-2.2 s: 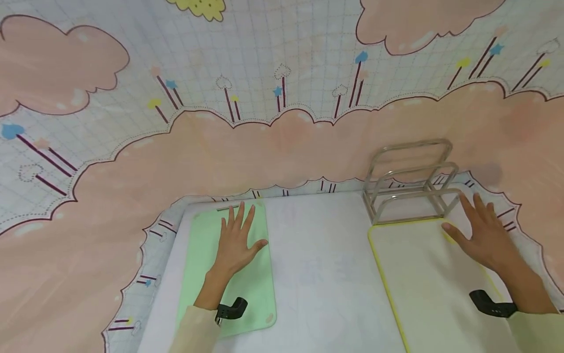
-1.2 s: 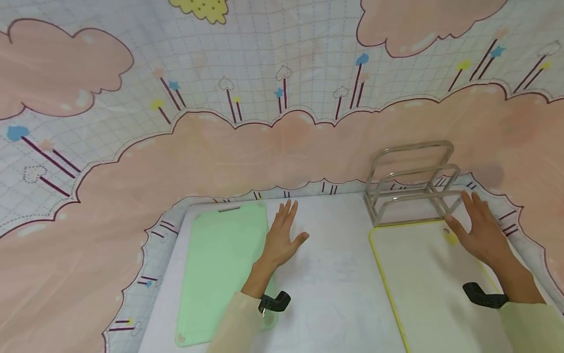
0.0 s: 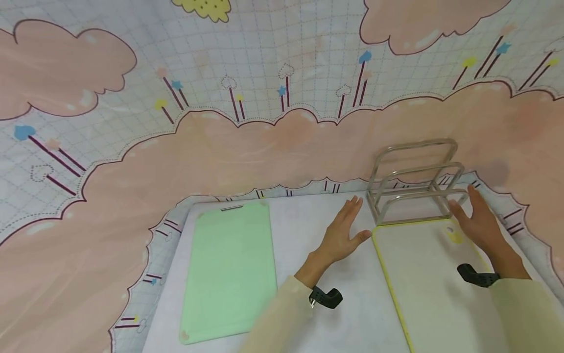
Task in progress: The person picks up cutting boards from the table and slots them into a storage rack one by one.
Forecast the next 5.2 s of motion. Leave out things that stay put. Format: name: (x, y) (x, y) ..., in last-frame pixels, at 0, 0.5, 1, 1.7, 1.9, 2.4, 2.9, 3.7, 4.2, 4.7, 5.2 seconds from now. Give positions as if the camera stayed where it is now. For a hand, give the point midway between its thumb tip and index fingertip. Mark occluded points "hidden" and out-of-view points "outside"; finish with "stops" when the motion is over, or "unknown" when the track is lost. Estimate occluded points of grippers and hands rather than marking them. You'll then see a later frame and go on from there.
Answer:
metal wire storage rack: (415, 182) (415, 182) (415, 181) (415, 182) (415, 181) (415, 181) (410, 178) (400, 179) (394, 181) (388, 182) (382, 183)
left hand: (359, 215) (379, 218) (394, 214) (393, 210) (393, 211) (393, 210) (390, 208) (380, 209) (374, 209) (368, 211) (363, 213)
right hand: (456, 194) (456, 190) (456, 189) (457, 190) (456, 191) (454, 189) (448, 187) (436, 187) (430, 188) (423, 188) (418, 189)

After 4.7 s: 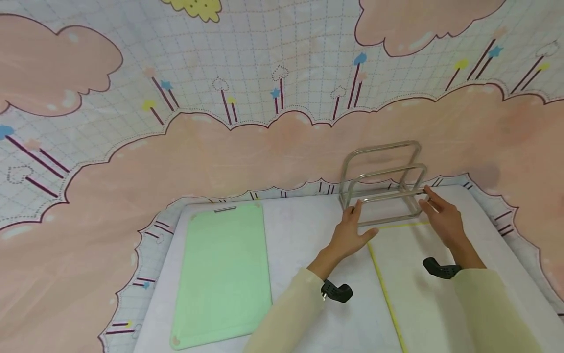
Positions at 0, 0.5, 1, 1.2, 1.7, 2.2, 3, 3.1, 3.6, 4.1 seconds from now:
metal wire storage rack: (382, 184) (376, 186) (371, 188) (370, 187) (364, 189) (358, 191) (351, 193) (350, 193) (345, 196) (342, 197)
left hand: (363, 213) (357, 216) (353, 219) (352, 220) (347, 223) (342, 226) (334, 228) (333, 229) (329, 232) (325, 235)
right hand: (417, 191) (412, 192) (407, 192) (406, 192) (401, 194) (395, 195) (389, 197) (388, 198) (383, 201) (379, 201)

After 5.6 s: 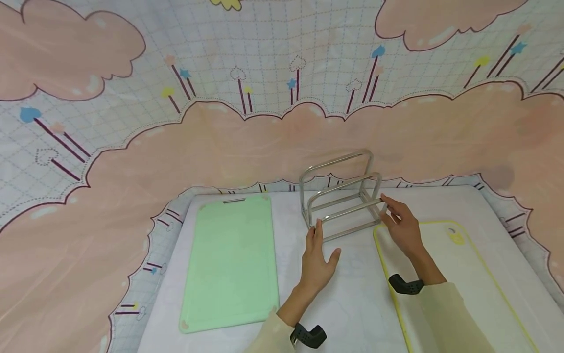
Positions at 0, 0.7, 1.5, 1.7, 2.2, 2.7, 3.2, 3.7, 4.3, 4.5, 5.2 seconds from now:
metal wire storage rack: (340, 196) (340, 197) (330, 199) (329, 200) (325, 201) (322, 199) stops
left hand: (323, 233) (323, 233) (308, 232) (305, 233) (297, 232) (291, 228) (289, 225) (288, 224) (279, 223) (268, 224) (212, 241)
right hand: (376, 203) (374, 204) (363, 212) (362, 213) (354, 217) (348, 219) (345, 220) (344, 219) (343, 221) (343, 222) (303, 249)

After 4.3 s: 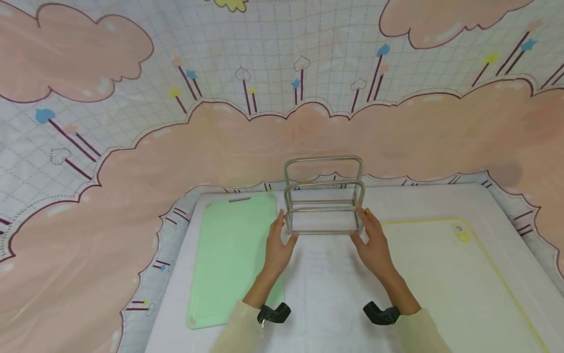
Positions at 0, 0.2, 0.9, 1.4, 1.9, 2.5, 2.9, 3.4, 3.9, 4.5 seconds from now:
left hand: (284, 221) (273, 223) (218, 239) (202, 242) (192, 242) (196, 242) (196, 245) (195, 244) (195, 242) (187, 236)
right hand: (348, 220) (348, 220) (308, 248) (282, 264) (275, 269) (271, 264) (275, 260) (277, 261) (276, 262) (274, 254)

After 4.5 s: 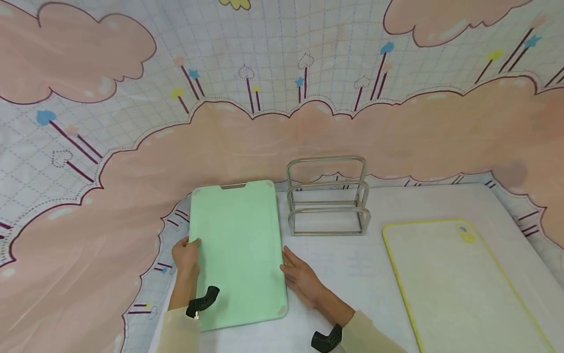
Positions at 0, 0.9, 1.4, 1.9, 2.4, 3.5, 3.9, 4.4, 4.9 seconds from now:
green cutting board: (238, 252) (232, 237) (227, 228) (223, 221) (221, 215) (218, 213) (221, 208) (218, 214) (218, 213)
left hand: (189, 237) (181, 227) (175, 221) (171, 219) (167, 216) (166, 217) (168, 214) (169, 227) (168, 228)
right hand: (277, 255) (272, 244) (272, 239) (273, 235) (274, 232) (276, 229) (278, 220) stops

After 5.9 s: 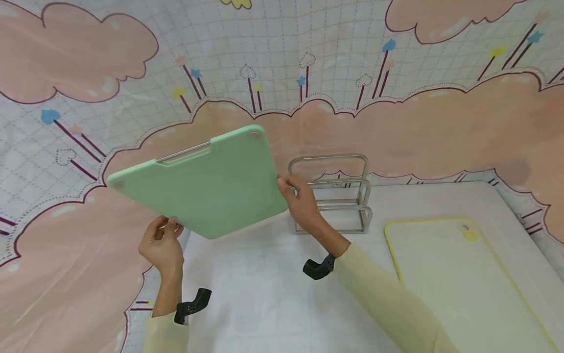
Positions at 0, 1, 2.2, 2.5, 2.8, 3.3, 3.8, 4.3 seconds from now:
green cutting board: (211, 183) (229, 168) (245, 166) (250, 163) (256, 161) (264, 158) (276, 156) (282, 155)
left hand: (166, 214) (187, 197) (202, 190) (206, 187) (211, 184) (219, 182) (229, 178) (236, 175)
right hand: (272, 183) (287, 170) (297, 170) (302, 169) (309, 169) (315, 166) (326, 165) (334, 164)

